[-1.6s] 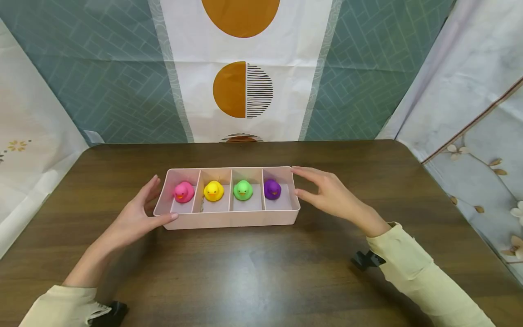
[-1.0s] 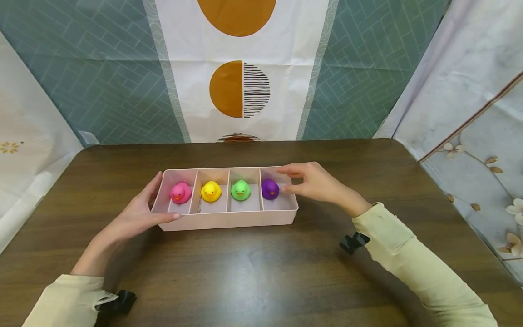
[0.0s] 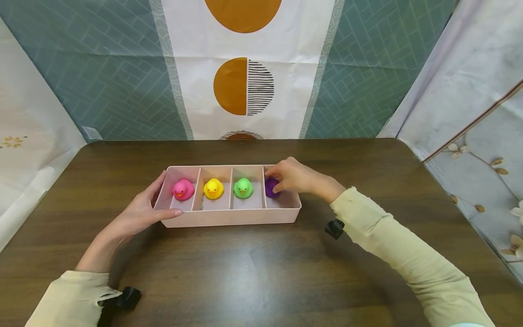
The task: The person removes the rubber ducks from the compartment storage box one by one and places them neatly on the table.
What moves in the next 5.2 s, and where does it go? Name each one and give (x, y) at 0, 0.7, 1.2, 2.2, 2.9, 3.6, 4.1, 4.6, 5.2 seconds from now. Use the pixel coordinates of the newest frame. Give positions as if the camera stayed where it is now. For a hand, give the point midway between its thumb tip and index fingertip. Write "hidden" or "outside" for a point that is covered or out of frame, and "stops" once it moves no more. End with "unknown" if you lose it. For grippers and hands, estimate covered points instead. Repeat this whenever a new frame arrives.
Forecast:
purple rubber duck: (272, 188) (272, 188) (272, 187) (273, 181) (277, 175) (289, 167) (301, 163) (305, 167) (303, 177)
right hand: (267, 185) (266, 187) (266, 187) (268, 176) (273, 170) (287, 163) (299, 159) (303, 163) (302, 173)

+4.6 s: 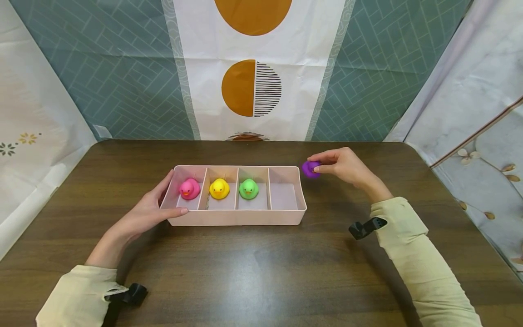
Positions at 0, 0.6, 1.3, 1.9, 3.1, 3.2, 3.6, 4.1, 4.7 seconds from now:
purple rubber duck: (311, 169) (309, 179) stops
right hand: (309, 165) (308, 174) (307, 177) (307, 177) (303, 170) (301, 171) (295, 171) (277, 174) (257, 176)

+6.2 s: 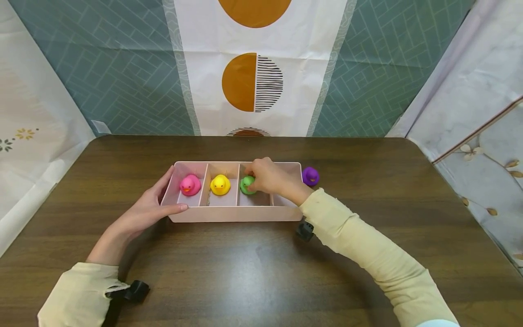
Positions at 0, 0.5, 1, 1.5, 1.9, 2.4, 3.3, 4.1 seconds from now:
green rubber duck: (248, 185) (248, 186) (248, 186) (248, 185) (249, 185) (251, 187) (258, 184) (274, 176)
right hand: (243, 186) (241, 185) (240, 185) (243, 183) (245, 184) (247, 186) (256, 182) (274, 173)

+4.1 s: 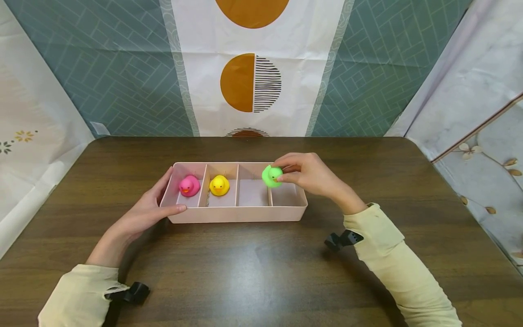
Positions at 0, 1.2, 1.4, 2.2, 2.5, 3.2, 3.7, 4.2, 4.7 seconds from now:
green rubber duck: (272, 176) (305, 169) (309, 168) (324, 168) (329, 170) (330, 176) stops
right hand: (273, 173) (306, 167) (310, 166) (325, 166) (330, 167) (332, 173) (330, 175) (329, 176) (333, 168)

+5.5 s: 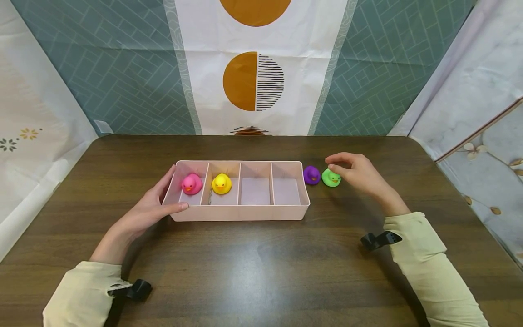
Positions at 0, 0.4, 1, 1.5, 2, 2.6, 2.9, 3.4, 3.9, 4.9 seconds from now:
right hand: (326, 165) (317, 165) (300, 166) (286, 164) (269, 168) (247, 170) (237, 170) (217, 175) (212, 180) (209, 183)

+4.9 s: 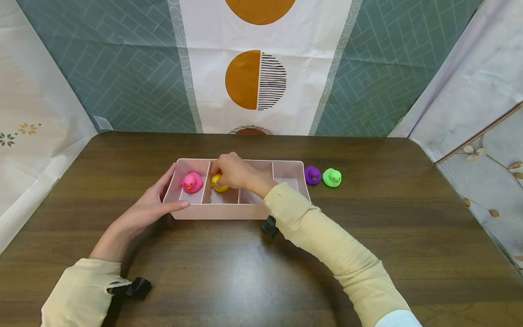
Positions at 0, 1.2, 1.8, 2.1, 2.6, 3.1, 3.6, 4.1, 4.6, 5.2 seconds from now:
yellow rubber duck: (220, 183) (220, 178) (222, 176) (227, 175) (235, 174) (247, 173) (260, 171) (276, 169) (286, 168) (300, 165)
right hand: (210, 181) (211, 176) (214, 171) (219, 171) (229, 170) (242, 169) (256, 168) (272, 165) (284, 164) (298, 162)

